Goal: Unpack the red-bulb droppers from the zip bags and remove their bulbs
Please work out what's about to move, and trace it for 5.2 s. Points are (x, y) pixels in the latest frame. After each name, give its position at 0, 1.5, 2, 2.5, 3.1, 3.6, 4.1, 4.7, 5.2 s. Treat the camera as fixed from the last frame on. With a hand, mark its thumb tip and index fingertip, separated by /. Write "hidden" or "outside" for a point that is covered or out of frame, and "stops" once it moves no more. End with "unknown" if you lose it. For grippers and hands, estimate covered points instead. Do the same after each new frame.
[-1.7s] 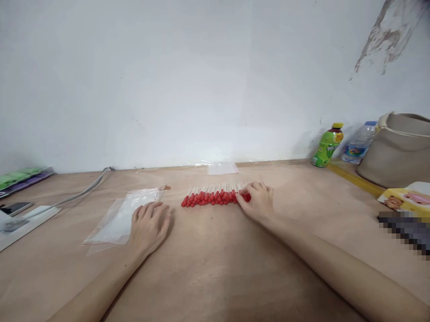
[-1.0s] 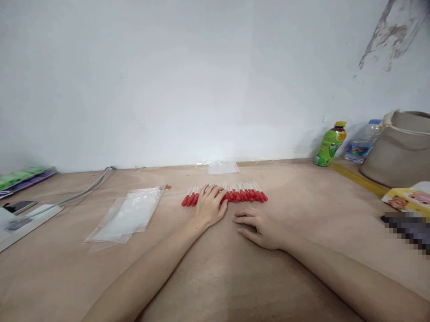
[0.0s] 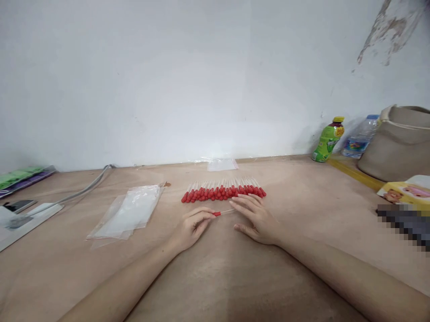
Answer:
red rubber dropper bulb: (216, 214) hidden hidden hidden hidden (179, 203) hidden hidden (177, 203)
clear glass dropper tube: (228, 211) (224, 220) (224, 222) (232, 216) (222, 207) (219, 213) (220, 214) (220, 214) hidden
red rubber dropper bulb: hidden hidden hidden hidden hidden hidden hidden (184, 192) (218, 221)
clear glass dropper tube: hidden hidden hidden hidden hidden hidden hidden (189, 184) (231, 216)
left hand: (207, 220)/(216, 219) (221, 223)/(226, 218) (220, 224)/(224, 220) (213, 222)/(217, 221) (174, 190)/(170, 187) (177, 195)/(174, 200) (180, 195)/(178, 197) (181, 194)/(180, 198) (212, 225)/(213, 221)
right hand: (237, 225)/(230, 204) (230, 223)/(223, 220) (232, 223)/(226, 222) (240, 218)/(232, 214) (227, 211)/(225, 213) (213, 228)/(214, 215) (220, 231)/(217, 214) (233, 234)/(229, 220) (234, 227)/(226, 208)

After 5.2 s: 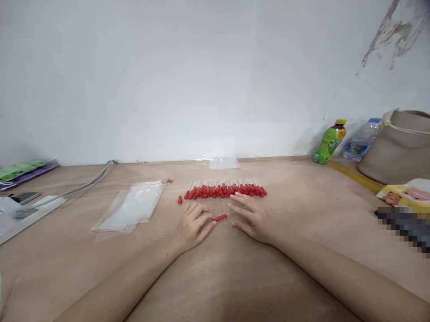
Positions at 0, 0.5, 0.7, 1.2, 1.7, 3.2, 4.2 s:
clear glass dropper tube: (232, 213) (228, 217) (227, 218) (226, 220) (226, 223) stops
left hand: (213, 222)/(214, 218) (224, 227)/(227, 209) (226, 221)/(230, 215) (224, 221)/(229, 215) (223, 226)/(225, 224) (221, 227)/(223, 227) (221, 229)/(224, 229)
right hand: (235, 223)/(228, 206) (234, 222)/(225, 216) (232, 222)/(222, 215) (231, 222)/(222, 217) (232, 226)/(226, 223) (235, 227)/(226, 224) (242, 229)/(227, 223)

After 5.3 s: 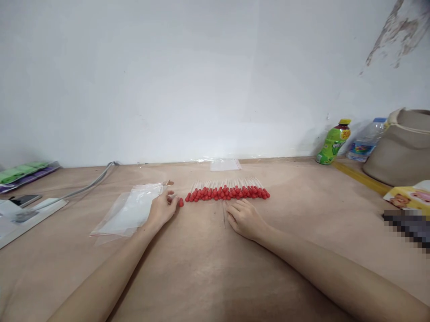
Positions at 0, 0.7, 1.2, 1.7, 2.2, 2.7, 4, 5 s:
red rubber dropper bulb: hidden hidden hidden (189, 190) (224, 223) (222, 223) hidden (225, 224)
clear glass dropper tube: hidden hidden hidden (195, 178) (233, 220) (232, 223) (230, 224) (228, 224)
left hand: (179, 197)/(175, 194) (188, 198)/(188, 192) (195, 197)/(199, 193) (186, 199)/(191, 194) (212, 231)/(222, 228) (216, 230)/(224, 215) (227, 229)/(231, 221) (226, 228)/(231, 219)
right hand: (230, 212)/(228, 214) (224, 231)/(222, 213) (227, 228)/(223, 214) (235, 222)/(231, 206) (237, 227)/(230, 215) (238, 227)/(230, 223) (235, 227)/(228, 225) (233, 230)/(226, 223)

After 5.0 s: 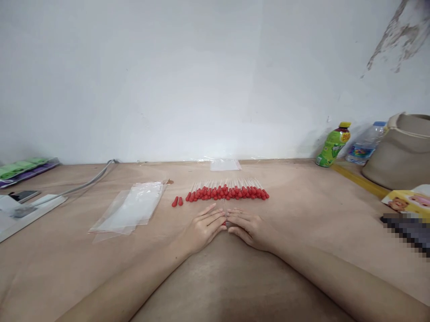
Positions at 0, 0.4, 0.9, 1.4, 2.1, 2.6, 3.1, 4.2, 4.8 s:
red rubber dropper bulb: (224, 224) (225, 225) (224, 226) (224, 228) (223, 227) (223, 226) (211, 218) hidden (173, 199)
clear glass dropper tube: (227, 224) (228, 225) (229, 227) (230, 228) (229, 226) (230, 227) (239, 217) (227, 211) (229, 213)
left hand: (225, 227)/(230, 219) (226, 228)/(226, 223) (226, 230)/(226, 227) (225, 232)/(226, 229) (225, 228)/(229, 225) (224, 229)/(226, 228) (214, 219)/(216, 217) (173, 191)/(174, 192) (205, 191)/(200, 191)
right hand: (232, 230)/(225, 222) (234, 229)/(228, 228) (235, 229)/(227, 226) (237, 231)/(230, 227) (233, 229)/(228, 229) (240, 229)/(230, 224) (251, 222)/(240, 216) (228, 216)/(227, 215) (226, 230)/(225, 211)

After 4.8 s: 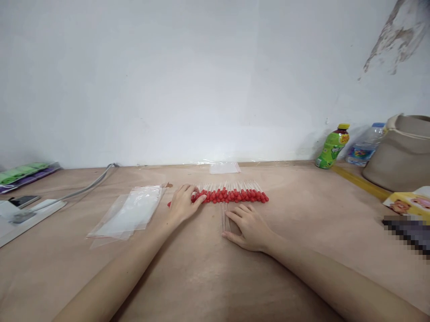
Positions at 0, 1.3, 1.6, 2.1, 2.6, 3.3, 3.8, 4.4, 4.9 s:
red rubber dropper bulb: (195, 194) (216, 229) (221, 228) (222, 231) (224, 233) (221, 237) (180, 193) hidden hidden
clear glass dropper tube: hidden (229, 228) (228, 228) (227, 230) (228, 233) (229, 237) (240, 208) (235, 215) (236, 216)
left hand: (203, 195)/(199, 195) (220, 235)/(223, 219) (224, 232)/(228, 224) (225, 233)/(229, 227) (224, 235)/(227, 234) (223, 240)/(226, 238) (181, 197)/(185, 196) (172, 201)/(173, 201) (175, 195)/(172, 198)
right hand: (225, 235)/(224, 215) (237, 230)/(230, 227) (235, 231)/(227, 222) (233, 235)/(225, 224) (236, 236)/(227, 232) (241, 239)/(230, 234) (251, 215)/(243, 206) (239, 212)/(234, 212) (227, 224)/(230, 214)

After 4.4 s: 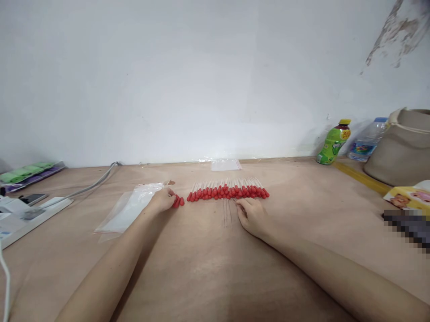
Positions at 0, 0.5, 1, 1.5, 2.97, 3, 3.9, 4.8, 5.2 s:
red rubber dropper bulb: hidden hidden hidden (212, 187) (226, 221) (226, 221) (227, 224) (214, 214) (171, 181)
clear glass dropper tube: hidden hidden hidden (223, 179) (232, 220) (232, 220) (231, 225) (242, 210) (234, 198)
left hand: (175, 198)/(175, 197) (177, 192)/(175, 195) (217, 195)/(213, 192) (212, 191)/(212, 190) (227, 225)/(232, 218) (227, 225)/(232, 218) (226, 228)/(231, 229) (214, 217)/(218, 215) (173, 184)/(175, 179)
right hand: (240, 207)/(236, 207) (229, 219)/(231, 210) (242, 208)/(239, 208) (244, 206)/(240, 197) (237, 225)/(229, 217) (237, 224)/(229, 217) (239, 228)/(230, 228) (252, 215)/(244, 209) (242, 202)/(236, 200)

